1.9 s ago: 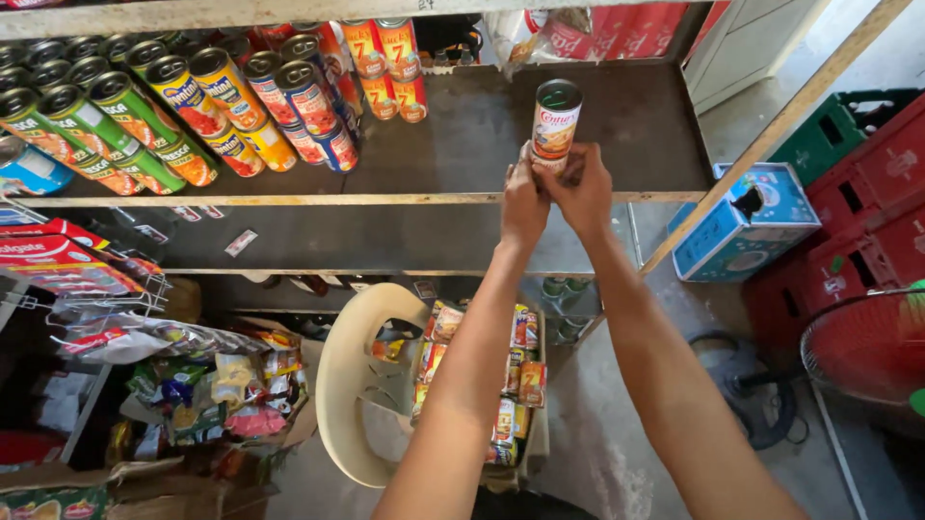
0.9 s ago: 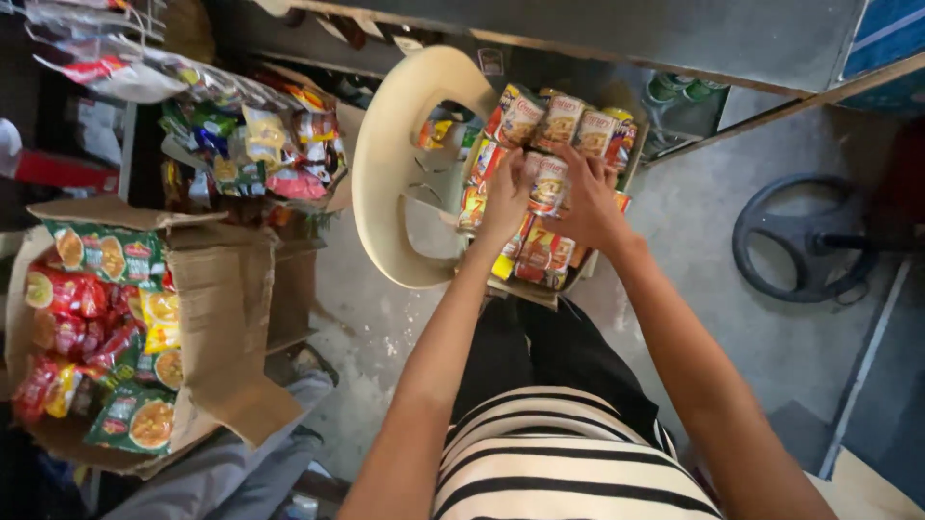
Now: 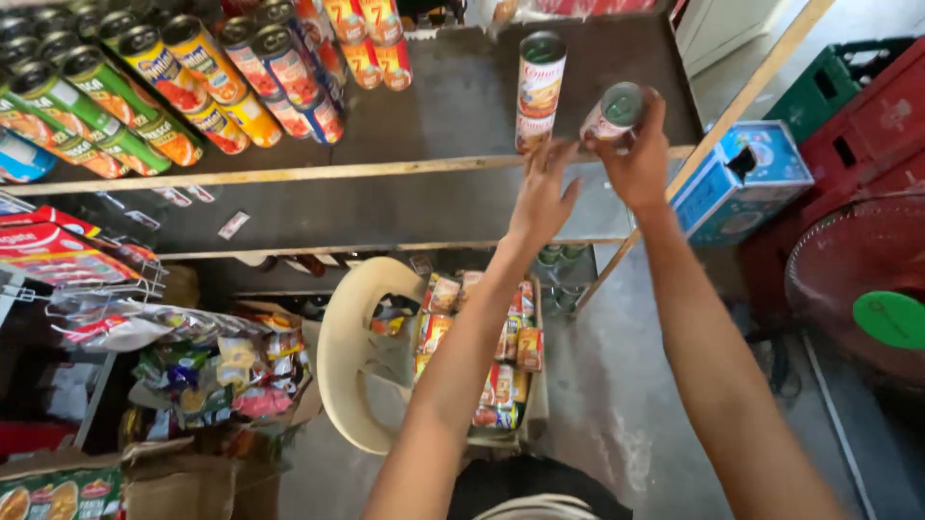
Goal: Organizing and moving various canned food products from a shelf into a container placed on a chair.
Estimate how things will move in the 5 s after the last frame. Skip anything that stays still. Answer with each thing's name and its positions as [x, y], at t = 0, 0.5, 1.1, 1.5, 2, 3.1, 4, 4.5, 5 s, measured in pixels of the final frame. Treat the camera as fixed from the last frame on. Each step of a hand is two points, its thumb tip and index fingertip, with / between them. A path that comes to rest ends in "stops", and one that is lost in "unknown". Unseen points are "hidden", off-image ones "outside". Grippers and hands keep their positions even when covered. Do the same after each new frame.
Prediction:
white Century Tuna can: [613, 116] [597, 104] [565, 11] [564, 12] hidden hidden [556, 20] stops
white Century Tuna can: hidden hidden hidden hidden hidden [530, 250] [572, 120] [582, 125] [582, 125]
left hand: [580, 186]/[574, 145] [557, 196]/[571, 153] [567, 94]/[531, 53] [570, 100]/[531, 59] [529, 207]/[494, 170] [502, 280]/[503, 275] [556, 205]/[557, 158] [527, 256]/[521, 223] [495, 353]/[492, 331]
right hand: [590, 143]/[635, 93] [579, 129]/[621, 82] [553, 40]/outside [553, 50]/outside [561, 181]/[578, 153] [519, 257]/[551, 230] [564, 140]/[603, 87] [566, 234]/[582, 203] [515, 373]/[504, 323]

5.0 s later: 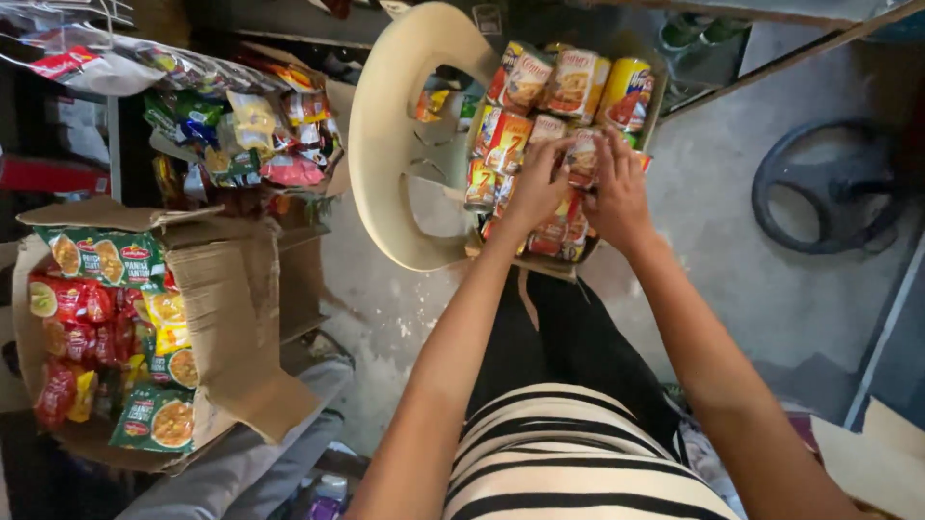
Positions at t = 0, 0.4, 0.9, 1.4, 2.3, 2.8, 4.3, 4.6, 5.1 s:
white Century Tuna can: [582, 156] [590, 155] [803, 46] hidden outside hidden hidden outside outside
white Century Tuna can: [526, 79] [526, 79] [526, 79] [526, 79] [526, 79] [526, 79] outside outside hidden
left hand: [566, 167]/[570, 138] [563, 178]/[564, 155] [710, 15]/outside outside outside [637, 63]/outside [706, 24]/outside outside outside
right hand: [588, 199]/[597, 134] [583, 184]/[615, 128] [703, 108]/outside outside outside outside [686, 33]/outside unknown

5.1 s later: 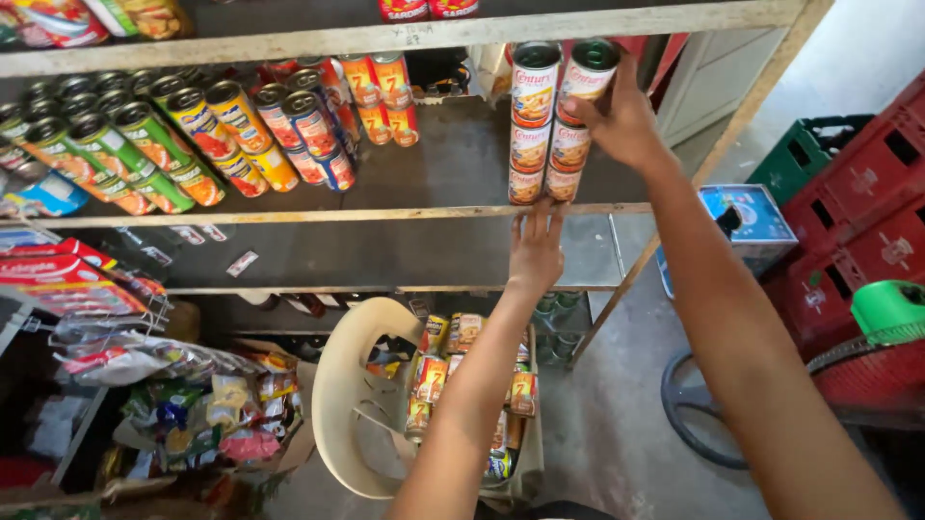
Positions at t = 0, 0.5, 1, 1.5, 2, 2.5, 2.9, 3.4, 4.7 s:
white Century Tuna can: hidden hidden hidden [435, 377] [442, 377] [435, 366] [444, 272] [476, 165] hidden
white Century Tuna can: [465, 334] [465, 334] [465, 334] [465, 334] [465, 334] [465, 334] [465, 334] [465, 334] [489, 322]
orange Lucky 7 can: [429, 378] [429, 378] [429, 378] [429, 378] [423, 386] hidden hidden hidden [462, 380]
left hand: [558, 248]/[559, 198] [551, 257]/[558, 203] [484, 374]/[479, 344] [442, 396]/[449, 372] [436, 395]/[436, 385] [432, 363]/[442, 356] [466, 283]/[465, 259] [496, 179]/[475, 148] [489, 365]/[495, 355]
right hand: [568, 99]/[607, 46] [576, 134]/[617, 85] [495, 336]/[491, 312] [439, 403]/[466, 362] [440, 393]/[464, 373] [440, 377]/[451, 355] [460, 307]/[479, 265] [481, 235]/[476, 200] [485, 352]/[489, 295]

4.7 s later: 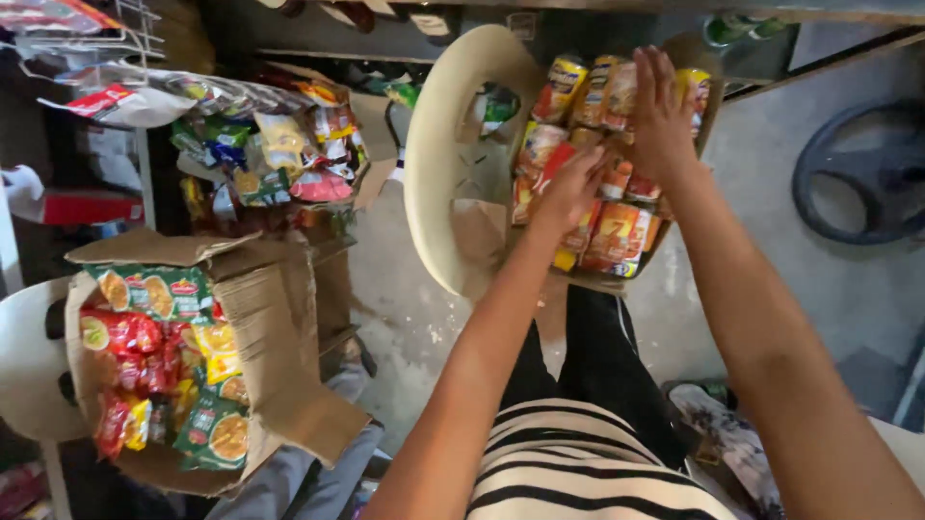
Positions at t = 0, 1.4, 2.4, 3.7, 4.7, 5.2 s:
white Century Tuna can: [622, 95] outside outside hidden outside outside
orange Lucky 7 can: [556, 166] hidden hidden [540, 172] outside outside
left hand: [597, 151]/[602, 134] outside outside [523, 157]/[517, 149] outside outside
right hand: [605, 141]/[644, 52] outside outside [530, 169]/[566, 95] outside outside

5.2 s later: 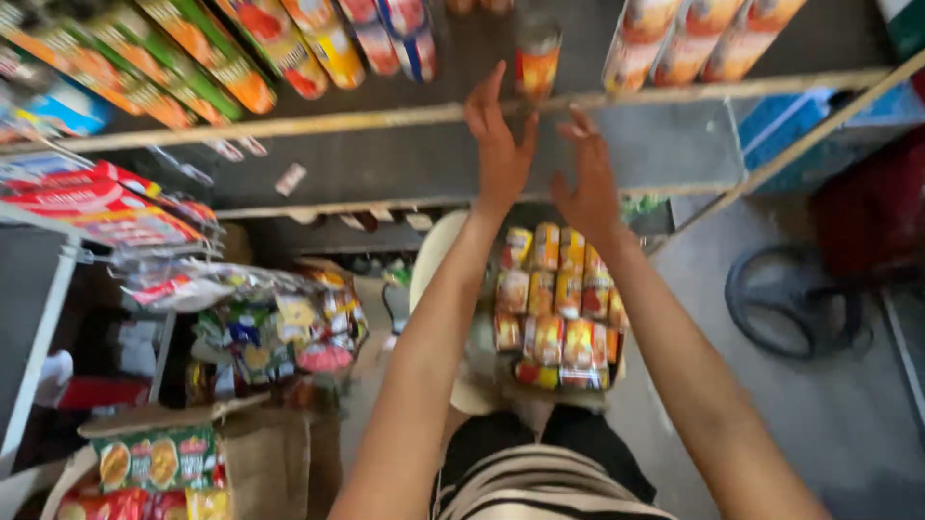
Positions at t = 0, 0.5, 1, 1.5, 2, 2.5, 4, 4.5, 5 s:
orange Lucky 7 can: [538, 59] [538, 59] [538, 59] [538, 59] [509, 70] [508, 77] hidden hidden hidden
orange Lucky 7 can: [548, 341] [548, 341] [548, 309] [544, 85] outside [506, 0] hidden hidden hidden
orange Lucky 7 can: [578, 345] [578, 345] [578, 345] [578, 345] [578, 345] [578, 345] [578, 345] [572, 326] [577, 340]
left hand: [536, 114]/[498, 63] [549, 302]/[547, 273] [535, 301]/[530, 293] [529, 123]/[519, 84] [529, 77]/[495, 35] [511, 86]/[489, 43] [544, 306]/[532, 279] [563, 348]/[549, 336] [580, 346]/[565, 348]
right hand: [561, 170]/[563, 118] [567, 355]/[564, 293] [550, 342]/[555, 272] [523, 135]/[539, 92] [499, 32]/outside [493, 47]/[533, 8] [581, 290]/[583, 258] [584, 369]/[593, 320] [598, 367]/[591, 343]

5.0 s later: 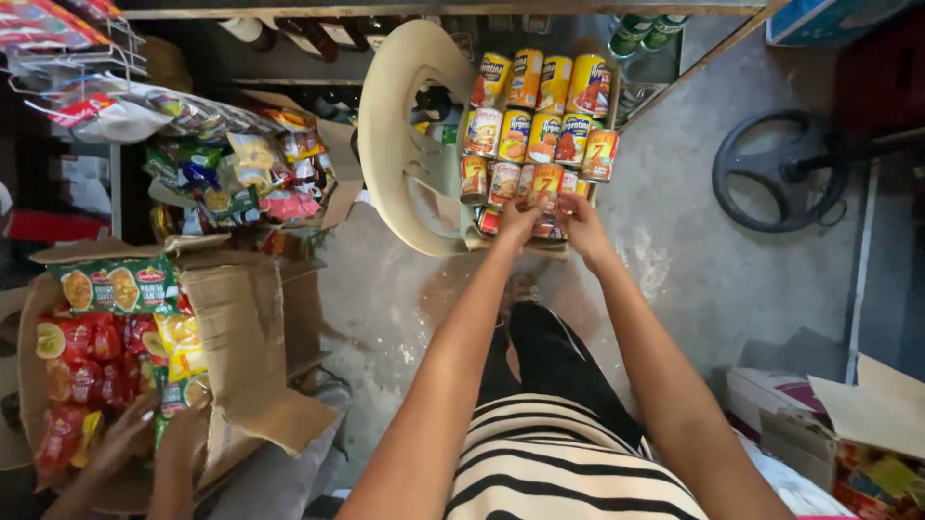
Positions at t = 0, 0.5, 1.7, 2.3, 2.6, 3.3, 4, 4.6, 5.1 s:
orange Lucky 7 can: [545, 188] [583, 5] outside outside outside outside outside outside hidden
left hand: [547, 195]/[534, 196] [564, 50]/[555, 23] outside outside outside outside outside outside outside
right hand: [561, 216]/[559, 192] [592, 39]/[588, 27] outside outside outside outside outside outside outside

